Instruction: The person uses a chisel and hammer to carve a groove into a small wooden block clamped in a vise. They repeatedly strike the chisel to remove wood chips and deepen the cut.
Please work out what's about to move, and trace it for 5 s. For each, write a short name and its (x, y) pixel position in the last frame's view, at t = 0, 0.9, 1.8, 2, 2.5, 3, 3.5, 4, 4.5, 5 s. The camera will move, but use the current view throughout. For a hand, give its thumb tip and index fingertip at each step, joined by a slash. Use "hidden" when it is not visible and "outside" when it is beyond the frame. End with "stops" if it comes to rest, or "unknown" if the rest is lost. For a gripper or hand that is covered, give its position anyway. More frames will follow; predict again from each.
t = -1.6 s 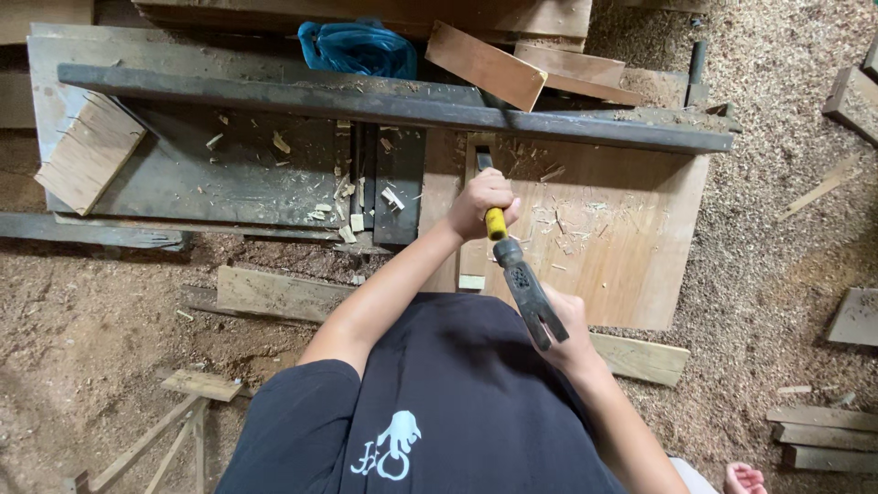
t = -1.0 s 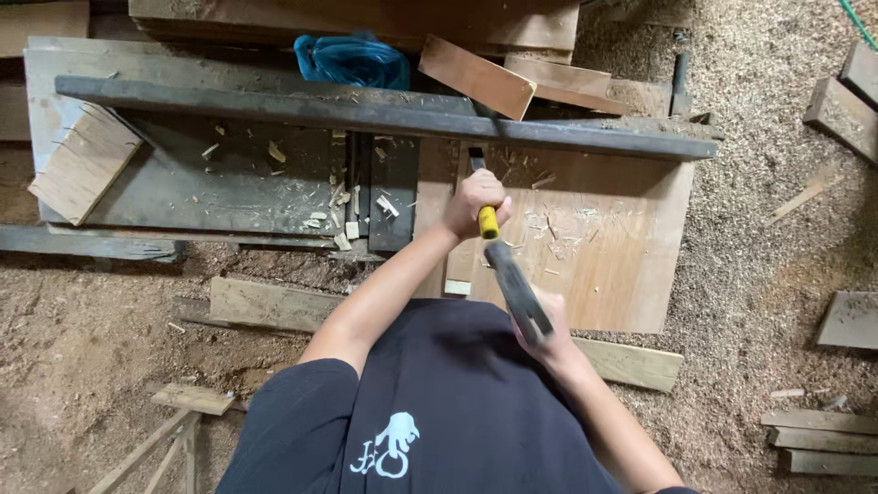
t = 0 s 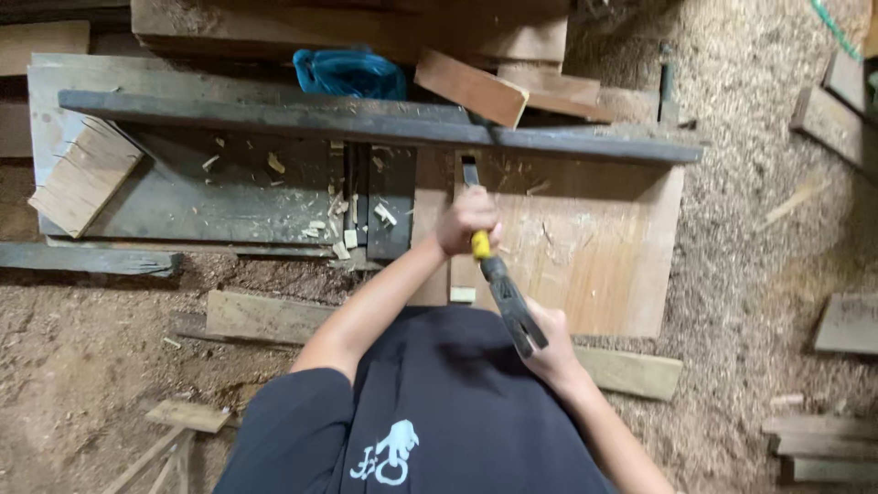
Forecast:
yellow-handled chisel: (477, 228) (477, 222) (481, 226) (480, 219) (481, 214) (488, 236) (494, 214) (493, 219) (493, 222) (481, 234)
claw hammer: (510, 302) (514, 305) (508, 295) (513, 302) (509, 301) (520, 298) (532, 302) (517, 318) (534, 319) (516, 293)
left hand: (500, 225)/(489, 228) (498, 217)/(484, 224) (500, 226)/(490, 228) (500, 217)/(486, 220) (500, 214)/(488, 216) (509, 235)/(496, 239) (513, 213)/(500, 216) (512, 213)/(499, 216) (511, 216)/(498, 219) (500, 233)/(487, 236)
right hand: (512, 316)/(511, 308) (515, 315)/(520, 316) (510, 311)/(515, 311) (512, 314)/(511, 304) (506, 310)/(500, 294) (523, 314)/(526, 316) (528, 309)/(524, 302) (511, 313)/(507, 298) (520, 301)/(520, 303) (518, 309)/(529, 314)

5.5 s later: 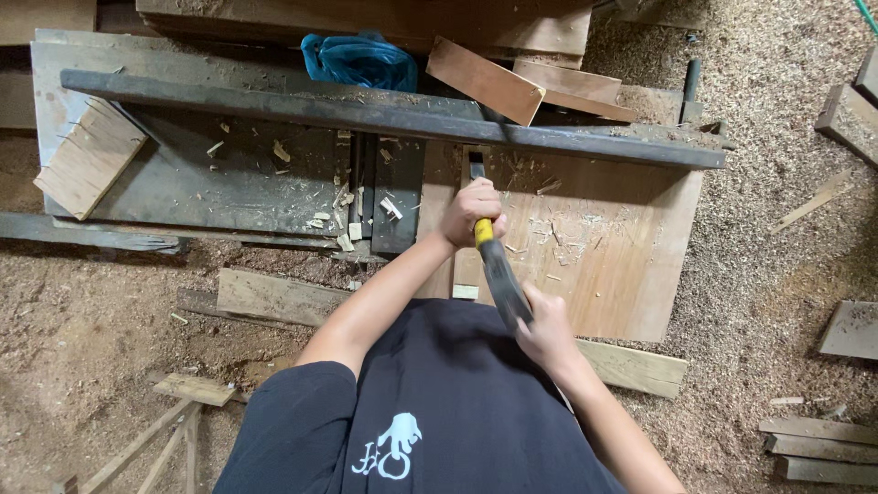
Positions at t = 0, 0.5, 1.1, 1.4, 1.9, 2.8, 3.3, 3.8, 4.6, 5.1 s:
yellow-handled chisel: (481, 218) (484, 210) (480, 222) (481, 211) (483, 209) (476, 221) (474, 220) (466, 222) (474, 207) (472, 203)
claw hammer: (503, 284) (506, 290) (507, 301) (514, 301) (505, 309) (495, 308) (521, 287) (508, 288) (510, 280) (515, 263)
left hand: (503, 217)/(490, 218) (504, 211)/(492, 212) (501, 226)/(490, 226) (502, 212)/(489, 213) (503, 212)/(492, 215) (497, 215)/(483, 213) (486, 245)/(486, 237) (491, 227)/(484, 220) (500, 212)/(495, 206) (496, 207)/(495, 206)
right hand: (508, 304)/(519, 302) (503, 303)/(504, 299) (509, 311)/(518, 314) (508, 306)/(507, 300) (499, 307)/(508, 311) (495, 311)/(515, 312) (523, 306)/(531, 304) (512, 311)/(521, 307) (507, 301)/(507, 305) (518, 280)/(513, 292)

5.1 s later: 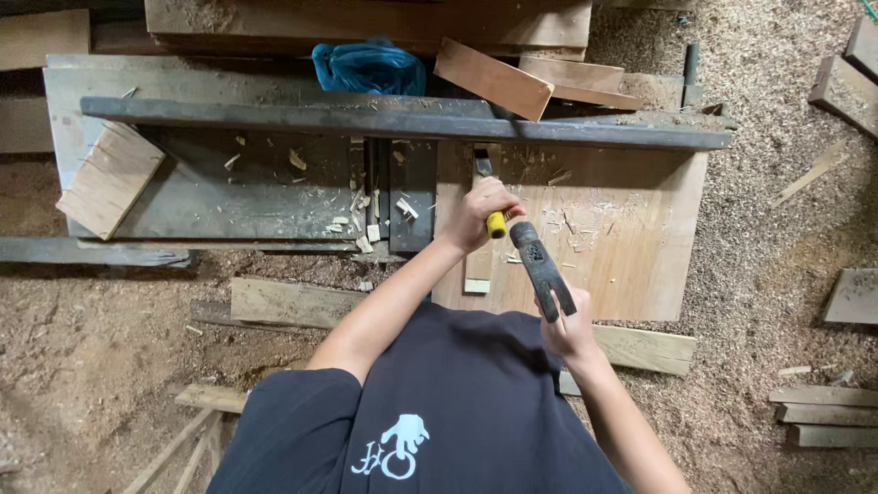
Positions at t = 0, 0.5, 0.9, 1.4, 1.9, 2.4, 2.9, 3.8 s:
yellow-handled chisel: (492, 210) (492, 211) (494, 208) (493, 208) (486, 214) (489, 206) (482, 208) (525, 260)
claw hammer: (540, 269) (524, 275) (523, 298) (525, 302) (518, 278) (514, 282) (514, 264) (550, 199)
narrow wooden block with groove: (479, 257) (479, 257) (479, 257) (479, 257) (479, 257) (479, 257) (479, 257) (497, 211)
left hand: (517, 213)/(517, 212) (520, 212)/(516, 210) (522, 209)/(516, 204) (523, 211)/(514, 208) (501, 241)/(502, 238) (520, 238)/(514, 231) (508, 212)/(504, 207) (546, 267)/(543, 248)
right hand: (545, 287)/(539, 297) (535, 298)/(534, 295) (514, 305)/(515, 290) (516, 307)/(516, 297) (527, 295)/(531, 301) (519, 297)/(528, 301) (522, 281)/(528, 286) (521, 246)/(537, 223)

